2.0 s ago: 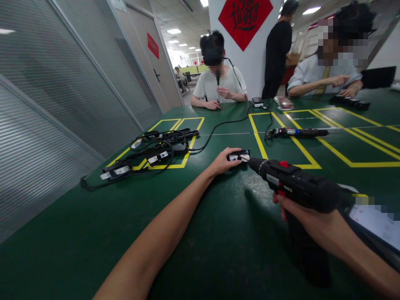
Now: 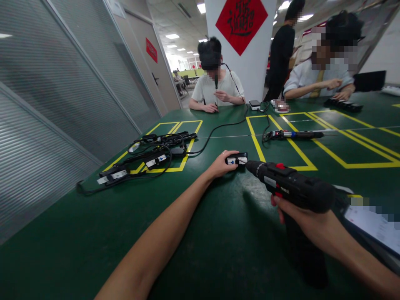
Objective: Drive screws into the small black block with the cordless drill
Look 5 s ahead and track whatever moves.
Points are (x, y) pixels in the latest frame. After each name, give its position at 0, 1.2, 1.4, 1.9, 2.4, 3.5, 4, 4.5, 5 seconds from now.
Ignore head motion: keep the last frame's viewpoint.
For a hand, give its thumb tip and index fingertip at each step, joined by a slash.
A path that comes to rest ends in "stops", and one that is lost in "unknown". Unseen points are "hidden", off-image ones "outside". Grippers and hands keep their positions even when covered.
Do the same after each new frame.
right hand: (276, 198)/(282, 217) (276, 196)/(274, 205) (277, 196)/(279, 212) (276, 197)/(276, 207) (275, 197)/(276, 209) (277, 196)/(279, 212) (274, 199)/(283, 217) stops

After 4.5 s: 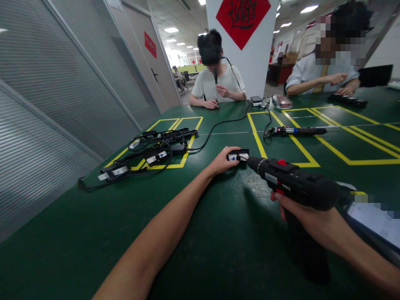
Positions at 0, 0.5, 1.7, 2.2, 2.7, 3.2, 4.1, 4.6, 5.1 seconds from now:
right hand: (275, 195)/(284, 212) (278, 193)/(283, 211) (275, 195)/(284, 212) (276, 193)/(282, 209) (278, 192)/(284, 210) (278, 193)/(276, 201) (278, 192)/(279, 205) (278, 194)/(285, 214) (279, 193)/(285, 213)

